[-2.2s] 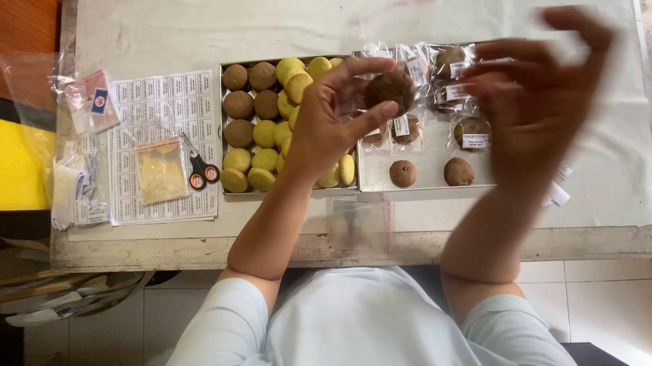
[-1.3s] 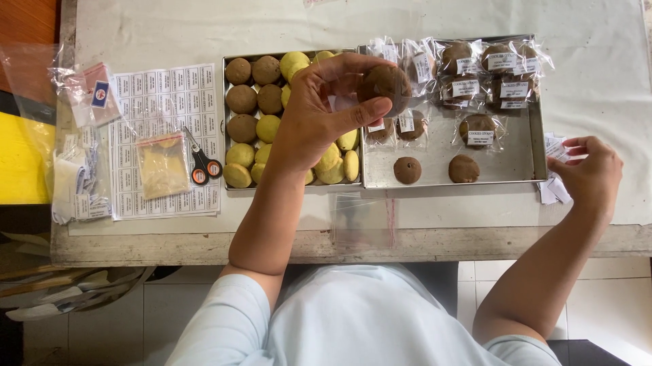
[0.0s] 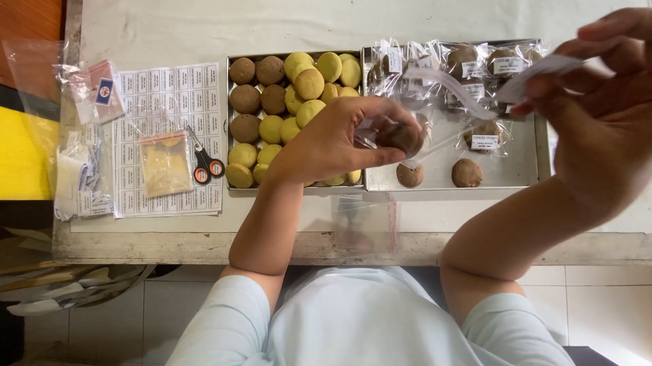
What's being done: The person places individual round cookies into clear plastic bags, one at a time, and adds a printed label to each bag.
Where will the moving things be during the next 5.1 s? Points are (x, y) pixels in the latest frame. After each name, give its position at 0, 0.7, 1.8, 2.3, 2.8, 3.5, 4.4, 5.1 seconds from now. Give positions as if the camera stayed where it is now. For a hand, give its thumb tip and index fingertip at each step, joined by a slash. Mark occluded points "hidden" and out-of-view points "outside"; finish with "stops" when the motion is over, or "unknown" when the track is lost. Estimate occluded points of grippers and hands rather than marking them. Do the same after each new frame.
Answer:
brown cookie in clear bag: (399, 136) (395, 151) (398, 157) (394, 157) (392, 158) (394, 160) (402, 156) (403, 156)
white printed label: (538, 77) (465, 105) (410, 153) (398, 160) (395, 162) (393, 164) (396, 158) (390, 162)
left hand: (408, 162)/(417, 133) (403, 174)/(414, 150) (403, 180)/(403, 165) (401, 184)/(415, 159) (400, 179)/(413, 157) (402, 180)/(412, 156) (405, 169)/(420, 141) (402, 167)/(421, 137)
right hand: (524, 82)/(588, 46) (469, 122)/(497, 98) (431, 162)/(435, 151) (421, 167)/(420, 142) (419, 171)/(416, 153) (417, 168)/(407, 154) (480, 169)/(411, 146) (459, 185)/(402, 159)

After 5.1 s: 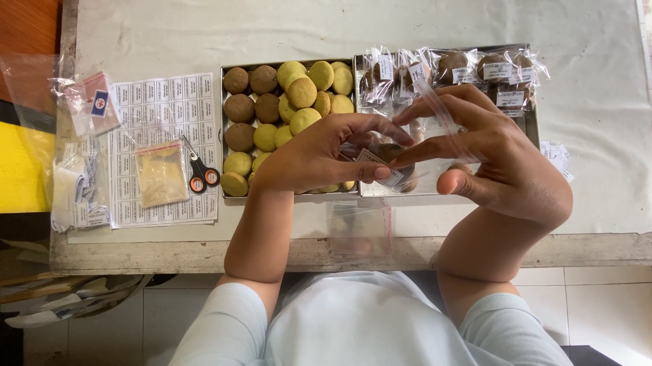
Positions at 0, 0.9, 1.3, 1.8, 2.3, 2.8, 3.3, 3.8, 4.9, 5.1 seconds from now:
brown cookie in clear bag: (391, 163) (388, 147) hidden hidden hidden hidden hidden hidden hidden hidden
left hand: (391, 174)/(409, 144) (393, 147)/(412, 127) (370, 109)/(385, 103) (346, 90)/(364, 85) (342, 93)/(360, 84) (340, 94)/(303, 89) (363, 105)/(364, 90) (362, 107)/(355, 84) (394, 139)/(373, 83) (391, 133)/(369, 78)
right hand: (444, 192)/(390, 166) (421, 133)/(426, 124) (430, 117)/(432, 110) (399, 104)/(454, 50) (418, 83)/(470, 58) (403, 112)/(419, 101) (407, 102)/(426, 86) (409, 98)/(433, 78) (418, 80)/(429, 90) (423, 76)/(429, 83)

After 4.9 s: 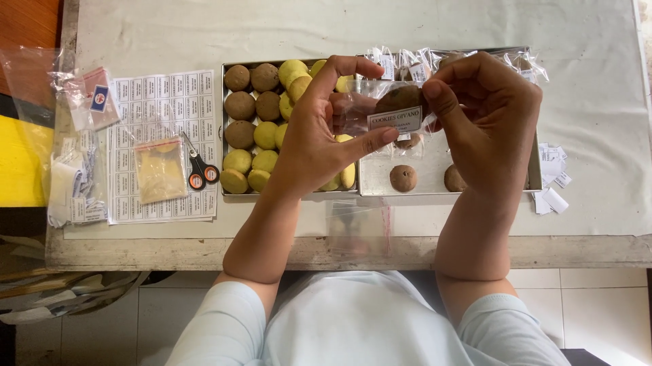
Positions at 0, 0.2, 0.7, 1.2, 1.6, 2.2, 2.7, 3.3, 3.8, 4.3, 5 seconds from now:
brown cookie in clear bag: (398, 105) (397, 102) (403, 124) (382, 127) (375, 126) stops
white printed label: (394, 121) (391, 118) (390, 133) (378, 127) (366, 127) (371, 130) stops
brown cookie in clear bag: (471, 139) (471, 139) (471, 139) (471, 139) (471, 139) (473, 138) (475, 143) (437, 131) (410, 130) stops
left hand: (398, 137)/(378, 81) (395, 131)/(374, 76) (400, 148)/(375, 49) (361, 102)/(318, 22) (359, 104)/(325, 27) (358, 104)/(335, 34) (357, 105)/(336, 33) (353, 111)/(333, 41) (352, 122)/(348, 72) (311, 196)/(323, 157) (353, 235)/(356, 212)
right hand: (422, 79)/(434, 90) (428, 75)/(433, 82) (405, 138)/(420, 98) (386, 125)/(402, 114) (372, 126)/(392, 121) (470, 151)/(480, 118) (467, 158)/(481, 124) (438, 129)/(450, 119) (410, 129)/(427, 124) (541, 153)/(544, 149) (437, 149)/(447, 133)

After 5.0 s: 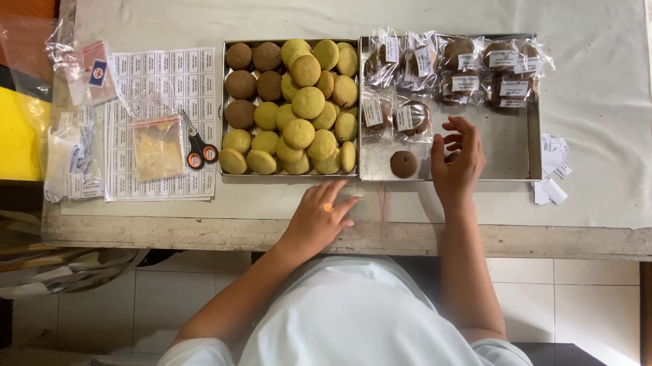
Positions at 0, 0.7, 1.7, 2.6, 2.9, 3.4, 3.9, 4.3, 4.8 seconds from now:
clear plastic bag: (362, 206) (362, 205) (369, 203) (384, 93) (404, 94) (278, 87) (289, 87) (316, 88) (368, 120)
left hand: (350, 222)/(354, 198) (347, 214)/(354, 187) (351, 211)/(351, 211) (377, 110)/(377, 75) (366, 95)/(373, 90) (267, 75)/(262, 77) (276, 75)/(274, 82) (309, 85)/(301, 81) (359, 129)/(343, 122)
right hand: (438, 137)/(449, 120) (443, 137)/(453, 121) (443, 135)/(452, 121) (420, 87)/(423, 88) (439, 83)/(438, 79) (429, 167)/(452, 128) (423, 162)/(419, 163) (358, 248)/(348, 215) (392, 149)/(436, 96)

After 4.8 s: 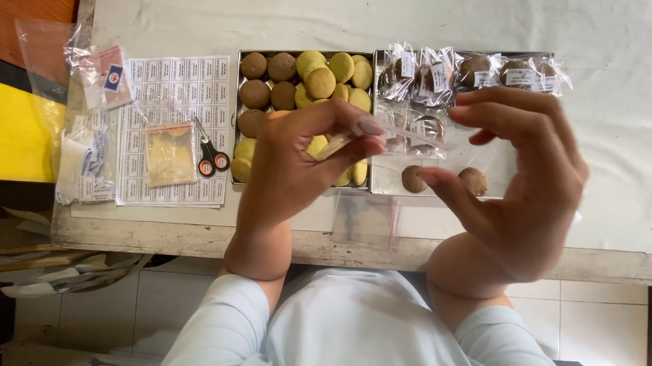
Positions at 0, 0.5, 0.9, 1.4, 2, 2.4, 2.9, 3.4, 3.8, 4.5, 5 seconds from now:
clear plastic bag: (392, 137) (412, 128) (410, 126) (411, 119) (404, 122) (403, 126) (404, 126) (403, 126) (402, 126) (405, 119) (383, 93)
left hand: (383, 146)/(366, 138) (404, 148)/(400, 122) (400, 138)/(395, 106) (398, 129)/(398, 99) (395, 135)/(374, 122) (396, 141)/(386, 114) (395, 138)/(387, 111) (394, 138)/(386, 110) (392, 138)/(385, 110) (379, 136)/(378, 105) (346, 108)/(332, 80)
right hand: (415, 167)/(464, 116) (443, 116)/(441, 132) (400, 172)/(413, 138) (414, 127)/(430, 127) (424, 142)/(436, 134) (419, 143)/(430, 148) (421, 142)/(429, 144) (421, 139)/(430, 144) (420, 139)/(427, 142) (430, 125)/(440, 134) (572, 113)/(594, 96)

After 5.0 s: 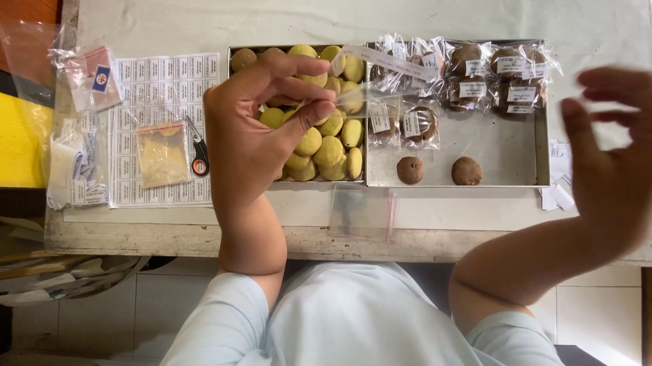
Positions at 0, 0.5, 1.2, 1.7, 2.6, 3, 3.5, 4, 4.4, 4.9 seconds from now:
clear plastic bag: (375, 81) (375, 80) (391, 84) (411, 94) (406, 94) (412, 96) (425, 111) (428, 113) (425, 116) (423, 120)
round brown cookie: (467, 171) (464, 169) (498, 118) (518, 92) (592, 55) (607, 49) (537, 100) (479, 119) (468, 119) (463, 122)
left hand: (338, 98)/(323, 70) (339, 102)/(324, 74) (352, 98)/(348, 71) (368, 108)/(368, 82) (364, 104)/(364, 80) (371, 108)/(371, 84) (387, 122)/(390, 96) (390, 127)/(394, 99) (392, 130)/(396, 108) (393, 133)/(401, 109)
right hand: (564, 97)/(585, 79) (459, 175)/(469, 157) (489, 125)/(492, 113) (512, 100)/(545, 84) (580, 70)/(615, 79) (599, 68)/(626, 69) (541, 95)/(584, 101) (475, 111)/(509, 116) (467, 116)/(492, 115) (459, 118)/(476, 118)

